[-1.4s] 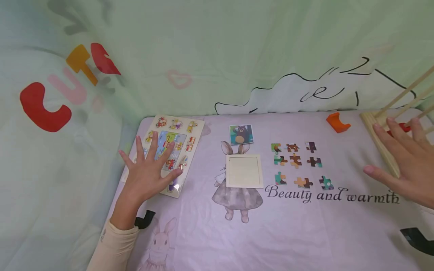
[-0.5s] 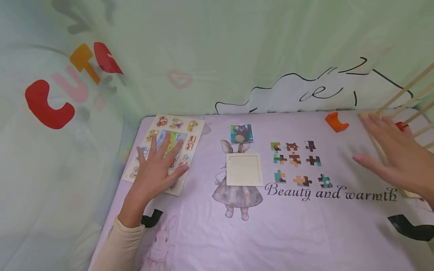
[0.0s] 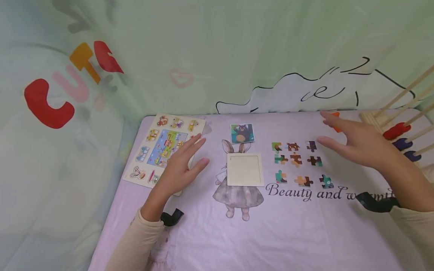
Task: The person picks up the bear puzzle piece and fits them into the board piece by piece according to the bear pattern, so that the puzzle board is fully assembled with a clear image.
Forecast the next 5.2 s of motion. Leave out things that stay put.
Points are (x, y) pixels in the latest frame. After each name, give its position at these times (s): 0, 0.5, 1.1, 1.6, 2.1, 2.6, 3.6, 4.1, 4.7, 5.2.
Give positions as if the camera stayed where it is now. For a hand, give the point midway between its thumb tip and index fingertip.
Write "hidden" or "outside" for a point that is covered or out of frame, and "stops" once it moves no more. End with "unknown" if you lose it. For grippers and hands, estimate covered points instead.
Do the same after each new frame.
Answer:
left hand: (217, 150) (235, 153) (239, 163) (241, 168) stops
right hand: (329, 128) (302, 134) (287, 143) stops

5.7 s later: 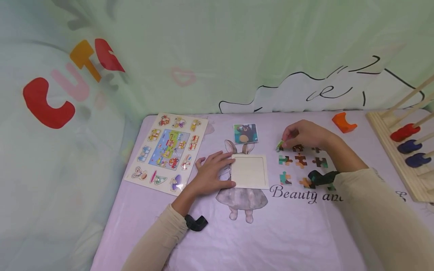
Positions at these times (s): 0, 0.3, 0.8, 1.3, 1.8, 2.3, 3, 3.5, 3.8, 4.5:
green corner jigsaw piece: (280, 145) (277, 144) (265, 150) (253, 155) (246, 159) (242, 161) stops
right hand: (291, 145) (287, 143) (274, 145) (263, 153) (258, 156) (254, 159) stops

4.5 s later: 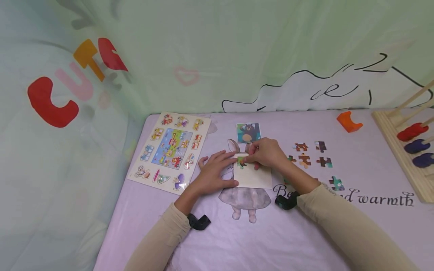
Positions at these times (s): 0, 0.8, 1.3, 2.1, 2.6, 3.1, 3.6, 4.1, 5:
left hand: (248, 169) (250, 159) stops
right hand: (258, 159) (258, 159) (258, 159) (258, 160) (258, 160) (259, 160) (261, 158) (280, 149) (307, 141)

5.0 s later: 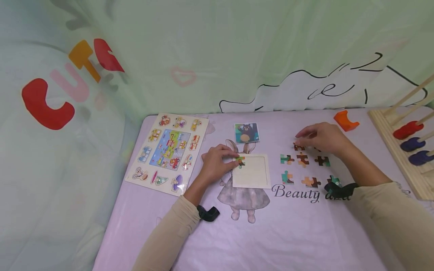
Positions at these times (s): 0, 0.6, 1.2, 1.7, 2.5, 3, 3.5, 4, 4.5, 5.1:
brown bear-head jigsaw piece: (298, 147) (299, 146) (299, 146) (298, 146) (298, 146) (297, 147) (291, 146) (279, 150) (270, 154) (262, 157)
right hand: (304, 141) (306, 143) (306, 144) (306, 145) (307, 144) (307, 146) (298, 144) (288, 147) (282, 150) (275, 154)

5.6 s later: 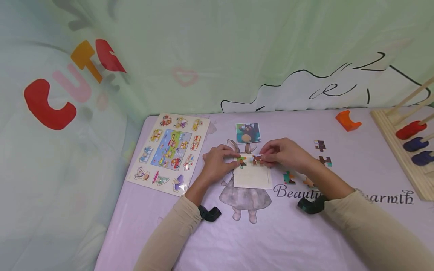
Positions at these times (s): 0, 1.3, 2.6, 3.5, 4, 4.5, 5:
brown bear-head jigsaw piece: (258, 160) (251, 162) stops

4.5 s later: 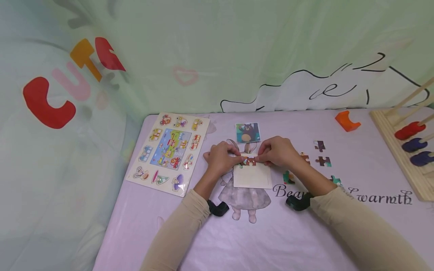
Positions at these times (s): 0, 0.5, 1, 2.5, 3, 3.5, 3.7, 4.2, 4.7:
right hand: (267, 157) (267, 158) (267, 158) (267, 159) (267, 159) (267, 159) (267, 159) (270, 156) (284, 149)

